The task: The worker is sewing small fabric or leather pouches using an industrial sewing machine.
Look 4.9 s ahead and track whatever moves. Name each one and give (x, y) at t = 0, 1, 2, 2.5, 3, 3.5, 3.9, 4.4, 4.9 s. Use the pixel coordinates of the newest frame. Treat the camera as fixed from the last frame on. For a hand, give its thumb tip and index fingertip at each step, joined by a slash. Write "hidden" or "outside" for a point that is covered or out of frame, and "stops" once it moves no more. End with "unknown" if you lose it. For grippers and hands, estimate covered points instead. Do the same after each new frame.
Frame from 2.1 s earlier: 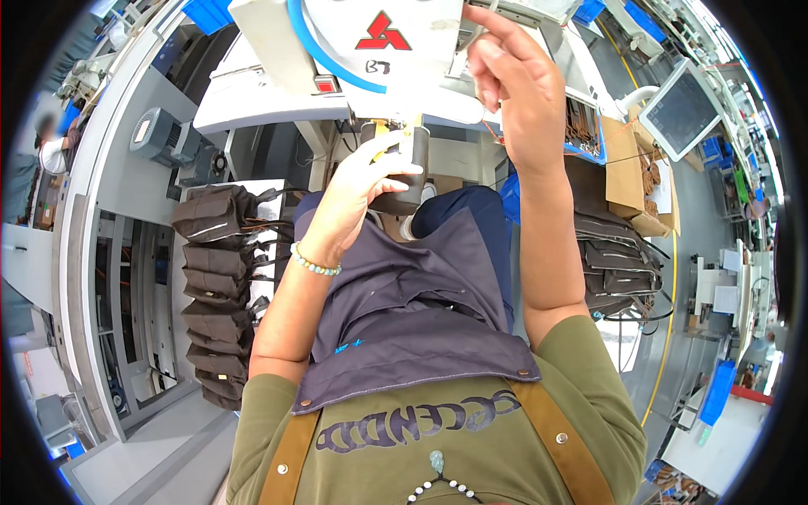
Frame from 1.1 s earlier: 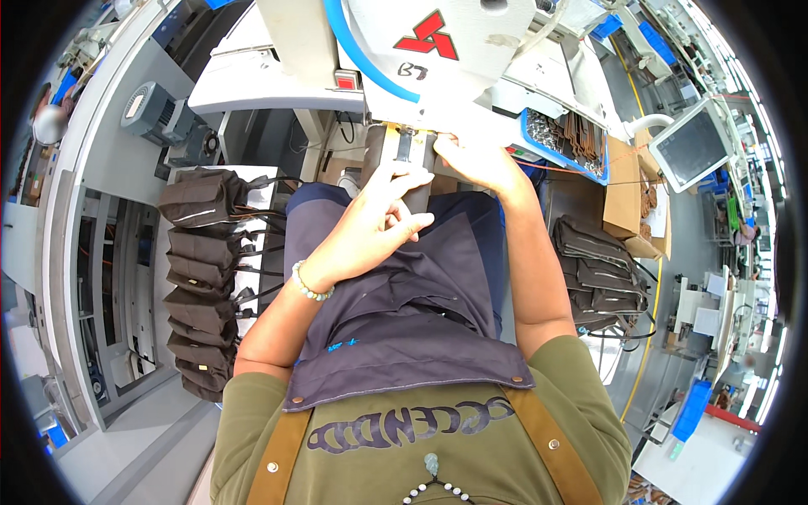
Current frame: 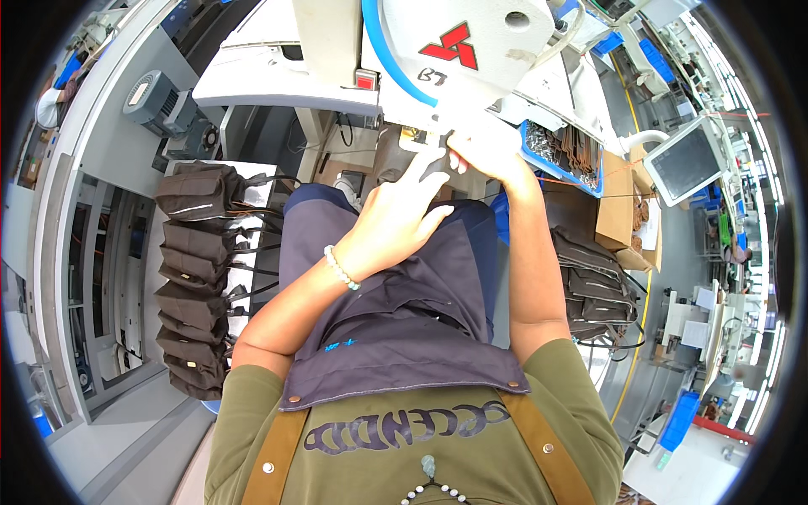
dark brown fabric pouch with strap: (407, 167) (408, 183) (366, 239) (363, 237) (364, 207) (358, 221) (355, 229) (360, 229) (335, 268)
left hand: (447, 212)/(442, 182) (387, 127)/(389, 122) (342, 214)/(329, 224) (366, 218)/(352, 194) (361, 189)/(351, 175) (355, 201)/(350, 194) (351, 212)/(349, 201) (353, 209)/(346, 189) (324, 224)/(339, 190)
right hand: (452, 138)/(433, 129) (450, 140)/(442, 132) (464, 141)/(464, 139) (463, 129)/(467, 120) (391, 190)/(388, 171) (370, 185)/(369, 171) (413, 167)/(415, 154) (428, 145)/(427, 133) (370, 265)/(347, 235)

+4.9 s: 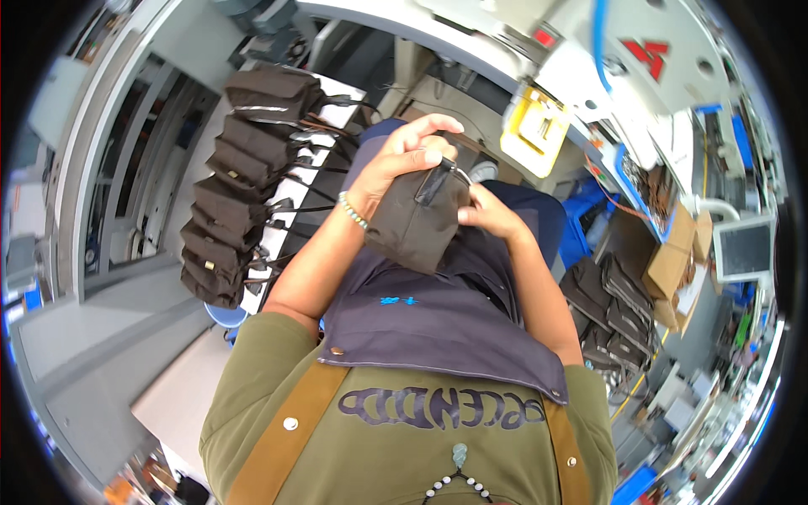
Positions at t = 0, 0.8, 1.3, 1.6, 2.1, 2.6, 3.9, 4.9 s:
dark brown fabric pouch with strap: (420, 208) (326, 120) (347, 122) (188, 99) (243, 105) (273, 100) (295, 96) (311, 108)
dark brown fabric pouch with strap: hidden hidden hidden hidden hidden hidden (631, 297) (455, 279)
left hand: (439, 157)/(459, 130) (430, 219)/(409, 142) (366, 134)/(355, 106) (183, 119)/(187, 97) (232, 111)/(234, 110) (247, 117)/(254, 127) (289, 92)/(272, 82) (498, 267)/(475, 255)
right hand: (454, 218)/(434, 180) (413, 77)/(396, 78) (401, 140)/(390, 140) (429, 144)/(436, 133) (434, 160)/(445, 138) (491, 225)/(493, 217) (634, 309)/(642, 302) (478, 252)/(478, 244)

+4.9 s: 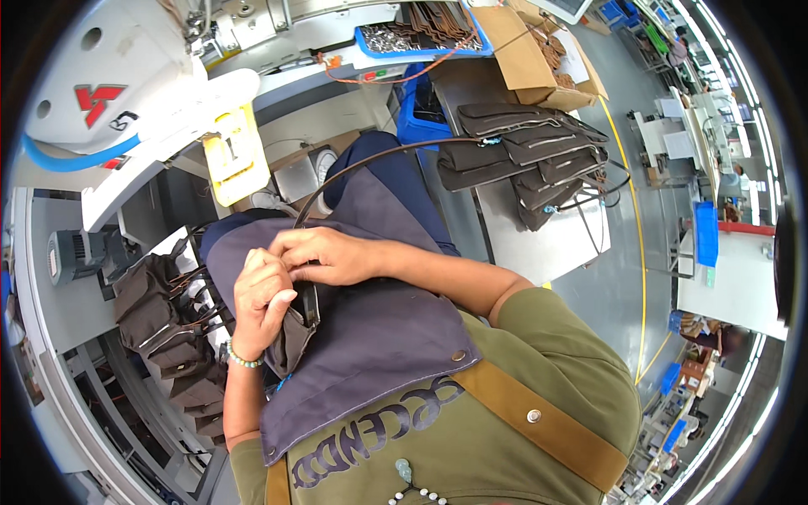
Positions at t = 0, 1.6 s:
dark brown fabric pouch with strap: (293, 326) (266, 318)
left hand: (300, 289)/(285, 296) (262, 280)/(238, 290)
right hand: (296, 282)/(289, 278) (274, 287)/(283, 295)

